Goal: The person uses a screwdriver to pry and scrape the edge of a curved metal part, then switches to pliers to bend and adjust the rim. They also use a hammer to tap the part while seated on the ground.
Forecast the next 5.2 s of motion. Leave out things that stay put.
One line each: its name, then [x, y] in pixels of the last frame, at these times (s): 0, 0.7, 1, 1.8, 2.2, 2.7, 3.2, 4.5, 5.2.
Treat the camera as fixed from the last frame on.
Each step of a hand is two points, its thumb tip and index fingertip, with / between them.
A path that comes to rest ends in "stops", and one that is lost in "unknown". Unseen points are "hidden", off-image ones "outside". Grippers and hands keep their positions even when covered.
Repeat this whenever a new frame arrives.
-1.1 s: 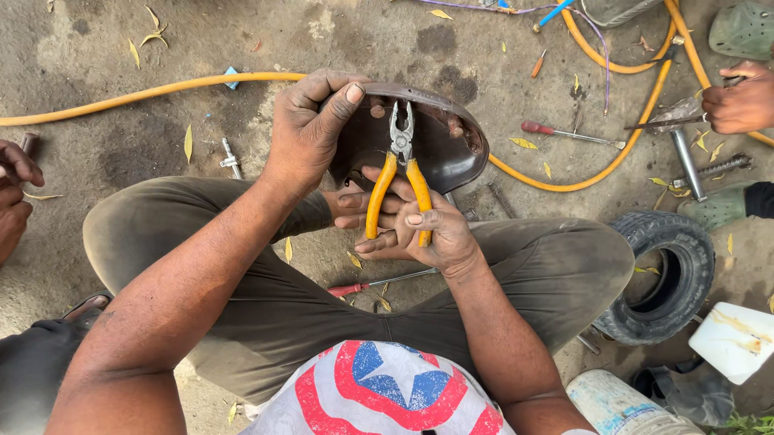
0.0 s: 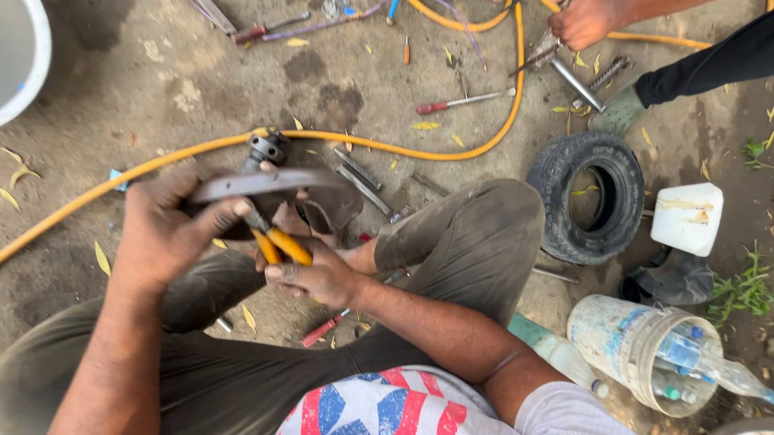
curved dark brown metal cover: [278, 208] [268, 182] [275, 183] [268, 217] [273, 213] [257, 210] [227, 186] [270, 214] [262, 219]
yellow-handled pliers: [271, 236] [273, 222] [285, 212] [268, 251] [268, 243] [262, 246] [286, 217] [273, 230] [267, 234]
left hand: [244, 204]/[233, 175] [217, 173]/[213, 165] [226, 174]/[225, 155] [248, 211]/[235, 180] [258, 200]/[236, 191] [251, 201]/[236, 173] [203, 176]/[189, 143] [254, 204]/[247, 165] [249, 207]/[244, 174]
right hand: [270, 271]/[261, 269] [288, 264]/[262, 241] [304, 248]/[263, 226] [274, 266]/[261, 285] [263, 267]/[263, 275] [267, 278]/[255, 265] [315, 269]/[271, 229] [272, 273]/[266, 278] [279, 266]/[262, 275]

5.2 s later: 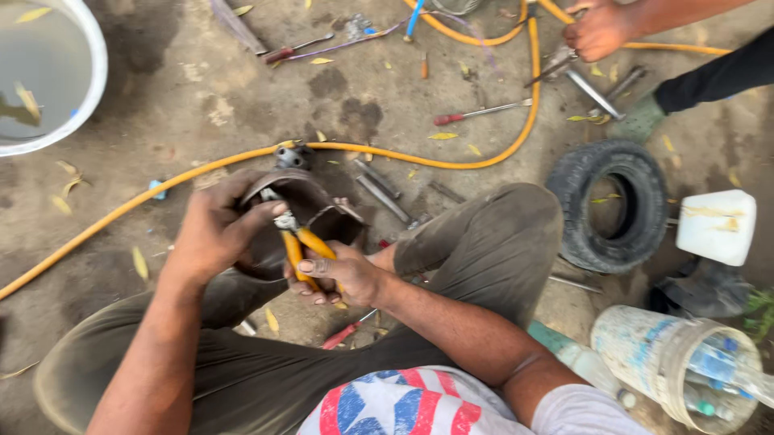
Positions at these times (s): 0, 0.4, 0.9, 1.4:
yellow-handled pliers: [294, 237] [299, 235] [310, 225] [301, 235]
right hand: [305, 266]/[289, 275] [313, 262]/[289, 254] [327, 257]/[291, 235] [310, 267]/[295, 270]

